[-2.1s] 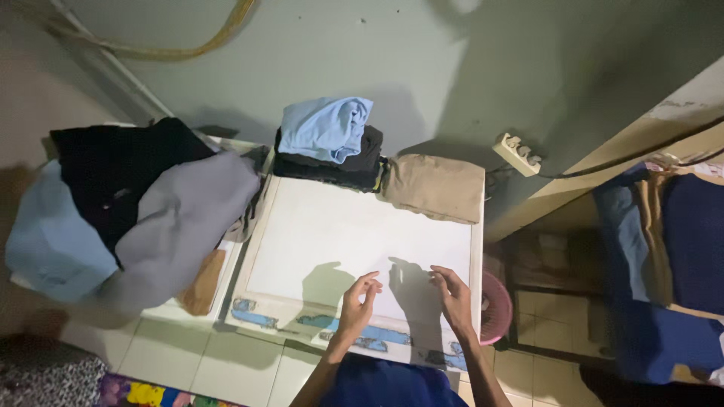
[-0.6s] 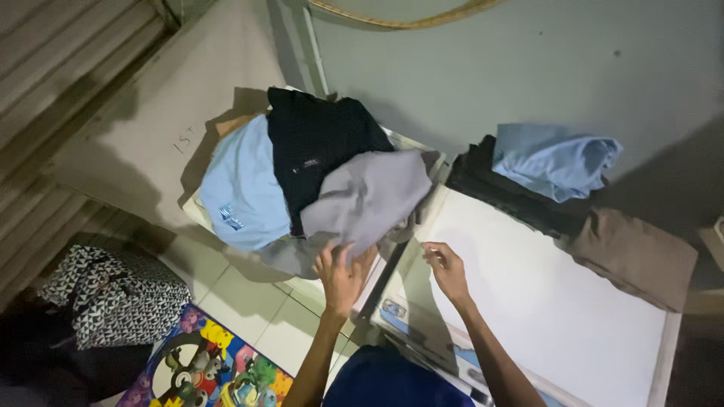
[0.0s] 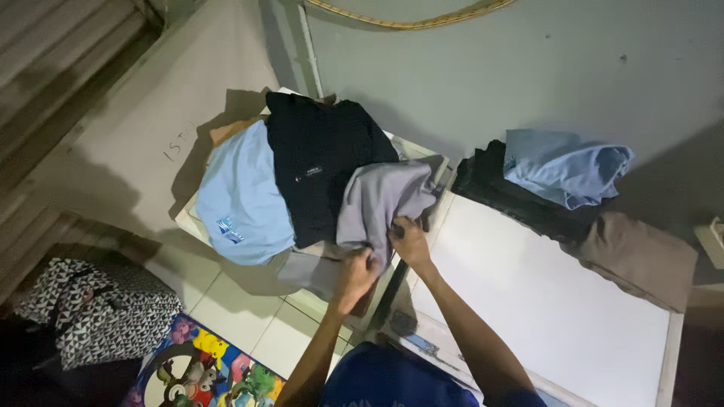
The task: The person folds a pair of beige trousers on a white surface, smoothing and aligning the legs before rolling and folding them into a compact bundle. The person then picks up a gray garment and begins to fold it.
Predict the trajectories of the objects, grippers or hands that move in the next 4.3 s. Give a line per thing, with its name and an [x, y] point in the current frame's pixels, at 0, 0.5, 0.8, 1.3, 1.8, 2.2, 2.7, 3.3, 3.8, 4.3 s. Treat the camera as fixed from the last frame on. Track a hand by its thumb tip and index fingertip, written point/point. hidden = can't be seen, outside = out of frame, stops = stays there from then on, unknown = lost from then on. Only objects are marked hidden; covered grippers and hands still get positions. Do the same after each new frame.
gray shirt: [379, 213] [402, 231] [460, 246] [526, 283] [555, 297] [558, 299] [569, 310] [573, 300] [569, 301] [543, 290]
left hand: [378, 260]/[373, 249] [425, 274]/[422, 259] [460, 287]/[465, 277] [497, 300]/[503, 267] [532, 335]/[532, 319] [540, 343]/[537, 326] [559, 293]/[557, 283] [596, 343]/[576, 316] [595, 335]/[585, 303] [511, 275]/[507, 285]
right hand: [392, 233]/[395, 221] [419, 252]/[433, 230] [492, 269]/[492, 256] [578, 317]/[576, 305] [643, 337]/[665, 306] [584, 358]/[629, 317] [625, 324]/[606, 316] [623, 324]/[600, 313] [620, 339]/[604, 340] [639, 348]/[623, 340]

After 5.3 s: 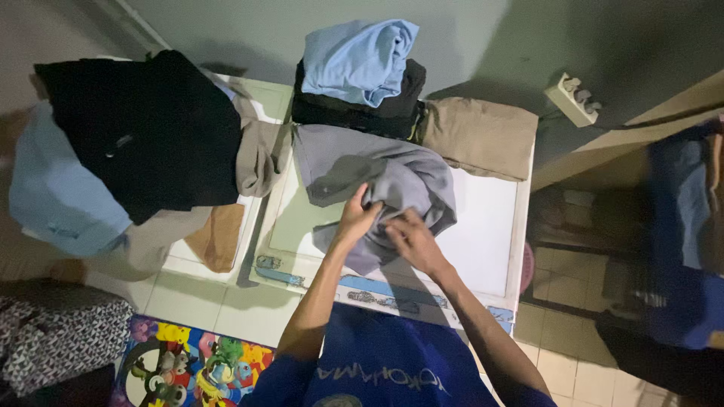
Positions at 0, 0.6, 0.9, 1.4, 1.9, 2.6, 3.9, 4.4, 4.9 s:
gray shirt: [387, 188] [380, 191] [379, 187] [371, 198] [369, 202] [380, 214] [391, 242] [392, 234] [393, 216]
left hand: [378, 204]/[366, 183] [362, 189]/[350, 173] [400, 212]/[395, 194] [340, 183]/[348, 197] [358, 202]/[353, 200] [326, 199]/[288, 196] [354, 200]/[353, 195] [325, 171]/[322, 168] [313, 139]/[311, 138]
right hand: [386, 233]/[383, 225] [461, 199]/[451, 188] [450, 193]/[437, 172] [420, 193]/[423, 161] [409, 207]/[415, 190] [451, 223]/[458, 195] [461, 250]/[466, 234] [445, 230]/[464, 215] [442, 183]/[445, 178]

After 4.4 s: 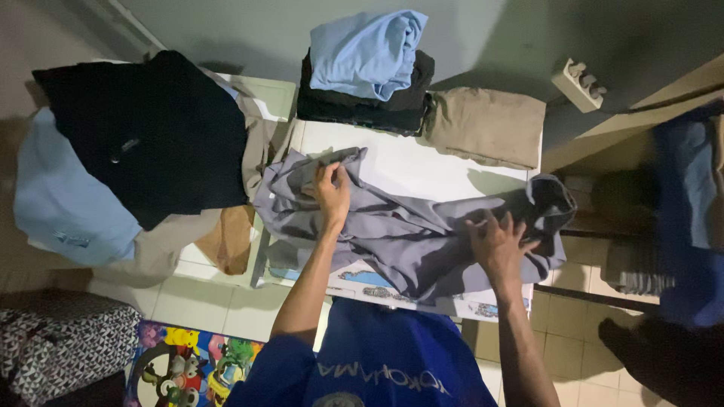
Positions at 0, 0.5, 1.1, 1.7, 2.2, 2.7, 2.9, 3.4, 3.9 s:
gray shirt: [413, 232] [414, 213] [406, 215] [404, 223] [403, 231] [393, 226] [388, 224] [384, 219] [386, 213]
left hand: [342, 170]/[339, 167] [330, 138]/[327, 137] [377, 201]/[366, 175] [378, 232]/[354, 192] [373, 240]/[356, 190] [343, 207]/[333, 183] [340, 212]/[329, 176] [338, 207]/[332, 176] [318, 140]/[308, 122]
right hand: [467, 226]/[485, 209] [463, 178]/[466, 173] [448, 218]/[456, 194] [447, 238]/[485, 202] [447, 254]/[483, 217] [399, 220]/[411, 190] [370, 214]/[373, 186] [350, 196]/[353, 180] [332, 145]/[341, 131]

